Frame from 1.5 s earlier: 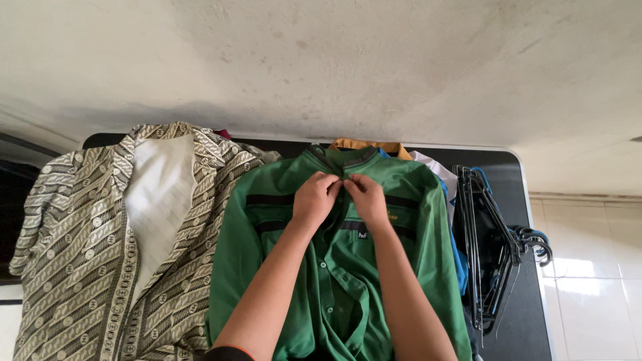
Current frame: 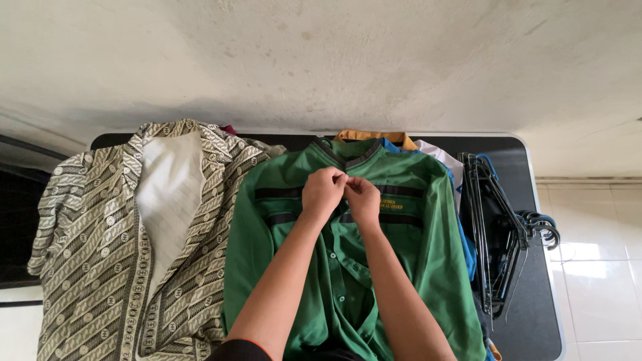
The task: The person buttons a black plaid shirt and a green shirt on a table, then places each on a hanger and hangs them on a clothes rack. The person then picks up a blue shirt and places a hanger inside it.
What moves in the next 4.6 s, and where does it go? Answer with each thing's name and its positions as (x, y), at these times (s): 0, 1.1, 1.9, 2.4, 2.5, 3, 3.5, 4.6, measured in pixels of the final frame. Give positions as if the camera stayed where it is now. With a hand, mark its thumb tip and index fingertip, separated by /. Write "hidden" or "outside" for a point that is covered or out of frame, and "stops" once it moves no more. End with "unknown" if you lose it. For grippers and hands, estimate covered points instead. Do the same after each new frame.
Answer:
left hand: (345, 176)/(342, 177) (338, 177)/(335, 165) (338, 206)/(336, 197) (337, 211)/(333, 202) (339, 203)/(332, 206) (338, 196)/(333, 193) (337, 196)/(336, 192) (339, 195)/(330, 183)
right hand: (344, 183)/(344, 182) (350, 180)/(347, 180) (356, 190)/(353, 188) (351, 194)/(351, 205) (350, 194)/(350, 205) (346, 195)/(350, 196) (343, 196)/(348, 196) (345, 200)/(343, 199)

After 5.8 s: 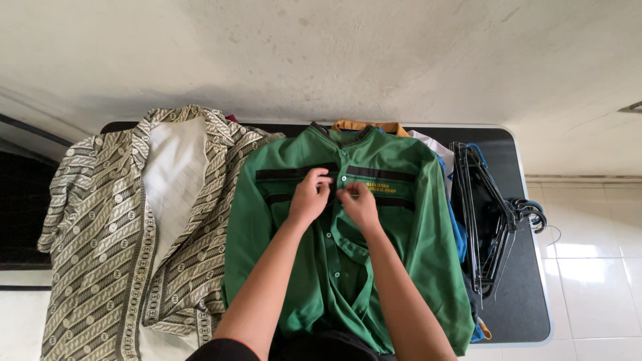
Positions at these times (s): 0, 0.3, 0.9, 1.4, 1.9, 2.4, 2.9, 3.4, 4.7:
left hand: (327, 183)/(325, 170) (321, 203)/(321, 195) (338, 219)/(332, 215) (338, 217)/(335, 216) (342, 216)/(336, 218) (337, 216)/(333, 215) (337, 213)/(333, 212) (330, 221)/(325, 215) (333, 255)/(330, 253)
right hand: (338, 190)/(346, 188) (331, 217)/(343, 214) (347, 220)/(348, 227) (345, 221)/(349, 223) (341, 219)/(342, 218) (343, 219)/(340, 219) (345, 215)/(345, 216) (343, 252)/(357, 238) (350, 260)/(351, 257)

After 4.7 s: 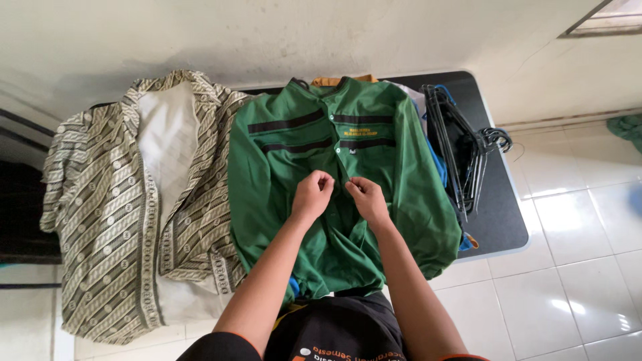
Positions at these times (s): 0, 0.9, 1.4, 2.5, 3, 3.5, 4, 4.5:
green long-sleeved shirt with black stripes: (339, 189) (341, 181) (341, 181) (344, 179) (344, 179) (341, 186) (348, 196) (353, 199)
left hand: (332, 180)/(328, 180) (338, 177)/(335, 177) (343, 175)/(335, 179) (344, 173)/(331, 166) (346, 178)/(337, 170) (342, 215)/(337, 207) (340, 224)/(336, 219) (360, 224)/(356, 218)
right hand: (347, 184)/(348, 184) (350, 180)/(350, 174) (349, 182)/(344, 177) (350, 175)/(346, 178) (350, 176)/(346, 173) (355, 210)/(360, 206) (387, 225)/(389, 219) (372, 222)/(369, 219)

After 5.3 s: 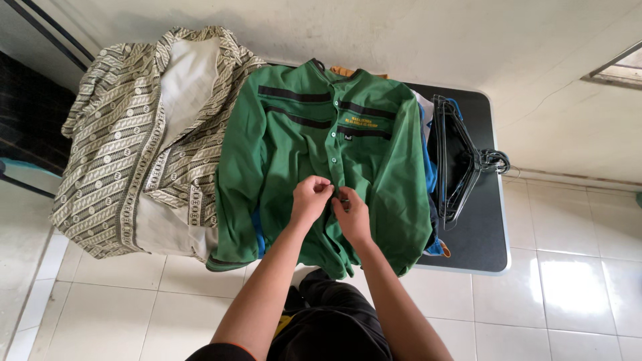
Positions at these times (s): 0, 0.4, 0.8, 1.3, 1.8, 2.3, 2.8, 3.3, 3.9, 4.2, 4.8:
left hand: (331, 186)/(327, 183) (329, 188)/(327, 187) (331, 187)/(329, 187) (331, 186)/(327, 187) (329, 188)/(325, 186) (326, 187)/(315, 176) (325, 186)/(312, 182) (327, 188)/(316, 184) (320, 186)/(318, 181) (324, 211)/(321, 205) (316, 223)/(314, 217)
right hand: (334, 200)/(340, 190) (335, 200)/(340, 191) (337, 195)/(338, 191) (335, 191)/(333, 192) (333, 189)/(331, 193) (332, 190)/(331, 193) (333, 191)/(330, 195) (335, 190)/(330, 193) (320, 214)/(335, 203) (342, 221)/(356, 209) (357, 230)/(355, 228)

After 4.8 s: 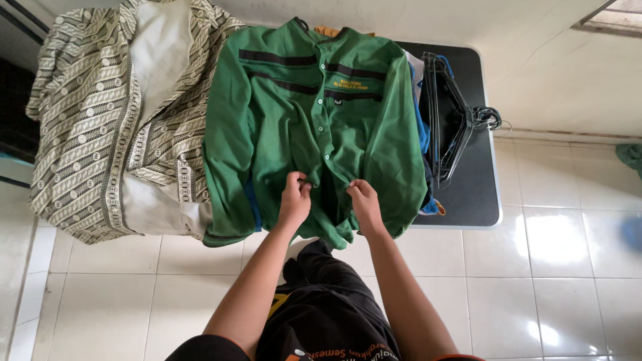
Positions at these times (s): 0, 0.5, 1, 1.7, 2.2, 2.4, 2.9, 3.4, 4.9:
left hand: (308, 184)/(305, 179) (310, 192)/(307, 182) (304, 191)/(303, 182) (311, 189)/(310, 180) (315, 183)/(312, 175) (315, 184)/(311, 178) (315, 180)/(311, 182) (312, 178)/(309, 180) (320, 213)/(311, 212)
right hand: (350, 188)/(347, 187) (335, 189)/(335, 190) (329, 189)/(324, 192) (324, 182)/(319, 184) (326, 182)/(324, 178) (323, 183)/(321, 181) (318, 186)/(321, 186) (320, 183)/(320, 185) (345, 222)/(344, 208)

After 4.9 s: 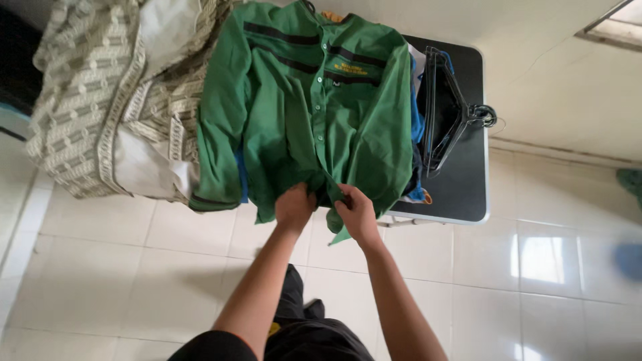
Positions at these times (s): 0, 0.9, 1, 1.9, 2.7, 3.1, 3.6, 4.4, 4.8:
left hand: (315, 196)/(306, 194) (308, 202)/(302, 200) (310, 203)/(304, 200) (309, 200)/(300, 192) (317, 200)/(314, 203) (315, 198)/(311, 199) (308, 202)/(299, 192) (248, 135)/(245, 126) (264, 83)/(259, 81)
right hand: (338, 204)/(339, 190) (335, 214)/(337, 212) (330, 210)/(331, 207) (317, 204)/(317, 201) (319, 206)/(323, 207) (323, 202)/(321, 204) (326, 201)/(324, 202) (352, 133)/(349, 134) (353, 92)/(352, 94)

